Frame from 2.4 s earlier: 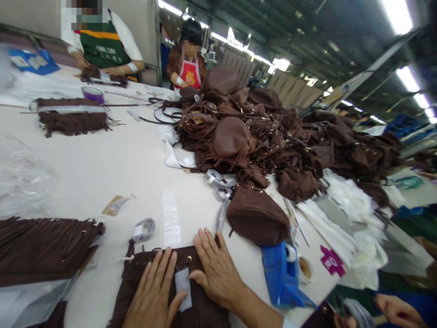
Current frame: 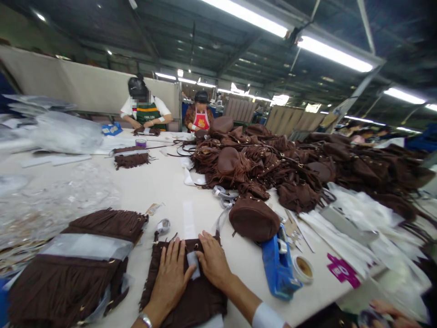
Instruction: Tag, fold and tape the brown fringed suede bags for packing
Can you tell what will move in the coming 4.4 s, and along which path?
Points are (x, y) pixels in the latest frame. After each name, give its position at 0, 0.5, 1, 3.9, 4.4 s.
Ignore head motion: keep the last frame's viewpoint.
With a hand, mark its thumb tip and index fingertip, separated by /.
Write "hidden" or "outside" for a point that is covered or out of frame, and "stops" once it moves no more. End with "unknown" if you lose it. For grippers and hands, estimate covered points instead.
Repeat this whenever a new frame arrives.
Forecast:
brown fringed suede bag: (186, 281) (183, 260) (177, 251) hidden (179, 242)
coiled strap in plastic wrap: (163, 226) (163, 226) (163, 230) (170, 237) (170, 237)
left hand: (193, 264)/(184, 242) (189, 265)/(189, 258) (176, 250)/(182, 240) unknown
right hand: (198, 249)/(197, 234) (176, 218)/(172, 209) (166, 223)/(163, 221) (172, 235)/(168, 229) (172, 236)/(169, 228)

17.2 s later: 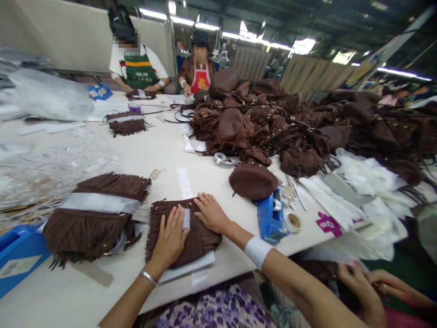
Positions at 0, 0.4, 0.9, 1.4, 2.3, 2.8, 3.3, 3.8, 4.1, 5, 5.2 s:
brown fringed suede bag: (184, 231) (186, 233) (185, 232) (186, 231) (189, 227) (188, 227) (187, 226) (185, 222) stops
translucent white wrapping strip: (185, 184) (185, 184) (185, 184) (185, 184) (201, 271) (204, 278) (207, 287) (199, 281) (201, 298) (198, 292) (197, 283)
left hand: (187, 229)/(184, 210) (188, 233)/(188, 214) (194, 266)/(198, 240) (196, 261)/(198, 236) (196, 254)/(200, 232) (197, 256)/(202, 235) (196, 256)/(202, 236) (195, 250)/(200, 230) stops
right hand: (195, 216)/(194, 201) (211, 264)/(196, 250) (219, 250)/(218, 228) unknown

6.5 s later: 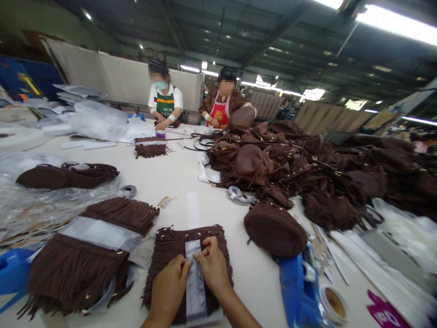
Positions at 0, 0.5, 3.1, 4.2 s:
translucent white wrapping strip: (195, 281) (195, 270) (192, 212) (194, 263)
right hand: (199, 255)/(203, 245) (197, 252)/(196, 253) (191, 196)/(191, 189) (195, 276)/(191, 276)

